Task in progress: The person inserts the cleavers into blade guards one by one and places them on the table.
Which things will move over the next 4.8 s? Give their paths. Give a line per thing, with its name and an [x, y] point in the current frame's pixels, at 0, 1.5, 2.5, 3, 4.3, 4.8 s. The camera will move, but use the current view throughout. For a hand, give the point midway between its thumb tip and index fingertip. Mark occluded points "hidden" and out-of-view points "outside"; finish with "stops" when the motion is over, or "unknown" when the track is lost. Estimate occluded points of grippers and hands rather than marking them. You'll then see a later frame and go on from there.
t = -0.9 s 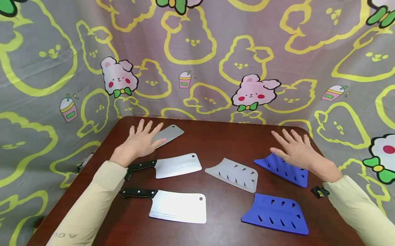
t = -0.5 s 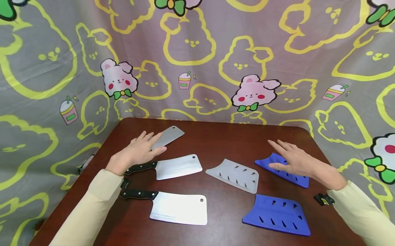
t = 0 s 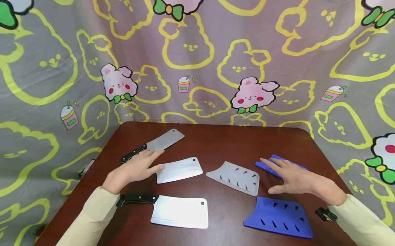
steel cleaver with black handle: [170, 209] [169, 209] [179, 194] [181, 182] [193, 154] [197, 153]
blue plastic blade guard: [280, 217] [277, 217] [268, 201] [266, 194] [263, 170] [259, 172]
left hand: [163, 159] [154, 199] [155, 187] [161, 180] [170, 157] [172, 156]
right hand: [264, 176] [271, 207] [270, 198] [270, 192] [264, 160] [260, 161]

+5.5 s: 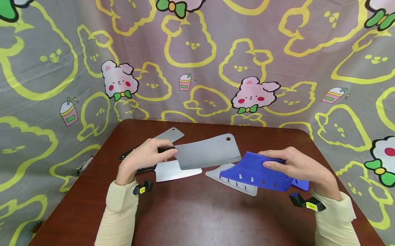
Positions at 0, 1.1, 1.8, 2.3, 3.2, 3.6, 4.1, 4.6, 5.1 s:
steel cleaver with black handle: [198, 152] [200, 155] [202, 174] [211, 172] [222, 158] [221, 158] [219, 157] [229, 158] [228, 181]
blue plastic blade guard: [260, 172] [258, 172] [265, 178] [261, 176] [282, 155] [281, 155] [279, 155] [245, 159] [240, 183]
left hand: [174, 156] [177, 157] [183, 175] [191, 174] [182, 158] [183, 156] [182, 155] [189, 159] [188, 180]
right hand: [262, 161] [260, 160] [262, 167] [260, 167] [298, 134] [299, 133] [296, 133] [260, 140] [252, 170]

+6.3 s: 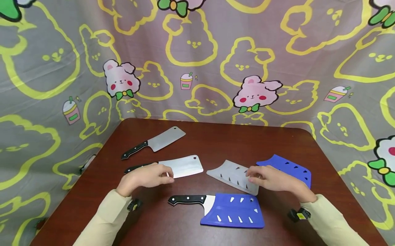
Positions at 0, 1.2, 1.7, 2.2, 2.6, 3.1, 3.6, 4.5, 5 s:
steel cleaver with black handle: [173, 168] [173, 169] [177, 166] [179, 162] [180, 152] [187, 144] [190, 140] [193, 135] [194, 133]
translucent white blade guard: [236, 176] [237, 176] [237, 166] [236, 163] [245, 155] [259, 142] [259, 139] [260, 136] [259, 135]
left hand: [173, 182] [148, 172] [153, 173] [155, 168] [158, 162] [164, 156] [168, 153] [169, 150] [171, 150]
right hand: [247, 180] [243, 177] [245, 166] [247, 161] [262, 142] [283, 126] [285, 121] [286, 119] [286, 118]

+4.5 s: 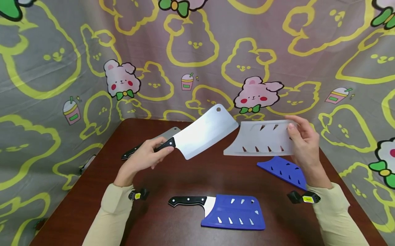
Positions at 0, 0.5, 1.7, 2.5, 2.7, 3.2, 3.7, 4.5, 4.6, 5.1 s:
steel cleaver with black handle: [195, 137] [196, 136] [201, 166] [211, 165] [213, 163] [214, 162] [232, 157] [227, 163] [225, 165] [219, 169]
translucent white blade guard: [262, 138] [262, 138] [266, 149] [261, 153] [264, 153] [264, 155] [246, 157] [238, 164] [236, 165] [230, 169]
left hand: [170, 151] [171, 150] [173, 176] [187, 169] [187, 165] [184, 161] [200, 157] [198, 163] [198, 165] [194, 168]
right hand: [288, 121] [288, 120] [286, 126] [280, 130] [284, 130] [281, 133] [267, 135] [252, 149] [250, 152] [241, 158]

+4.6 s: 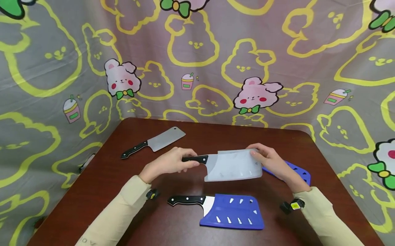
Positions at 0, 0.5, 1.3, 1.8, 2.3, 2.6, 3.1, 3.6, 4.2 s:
steel cleaver with black handle: [225, 165] [219, 169] [218, 178] stops
translucent white blade guard: [236, 165] [229, 169] [228, 179] stops
blue plastic blade guard: [296, 173] [296, 173] [296, 173] [296, 173] [296, 173] [296, 173] [286, 175] [287, 175] [285, 166]
left hand: [198, 164] [194, 167] [166, 155] [142, 148] [136, 148] [135, 150] [134, 153] [133, 156] [135, 153]
right hand: [249, 152] [241, 158] [266, 152] [275, 161] [285, 169] [289, 171] [293, 174] [294, 173] [294, 166]

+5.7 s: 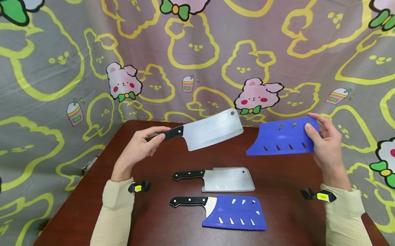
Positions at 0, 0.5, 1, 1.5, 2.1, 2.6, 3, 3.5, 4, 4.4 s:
steel cleaver with black handle: [202, 133] [207, 123] [211, 124] [210, 121] [216, 121] [218, 141] [219, 158] [217, 147] [227, 147] [230, 145]
blue plastic blade guard: [285, 137] [283, 131] [284, 131] [285, 131] [290, 129] [290, 136] [285, 148] [279, 141] [259, 143] [244, 145]
left hand: [166, 134] [167, 127] [169, 128] [168, 127] [175, 130] [177, 144] [179, 153] [175, 142] [189, 143] [194, 140]
right hand: [308, 121] [311, 114] [314, 114] [315, 114] [320, 113] [323, 115] [314, 119] [310, 117] [288, 121] [269, 125]

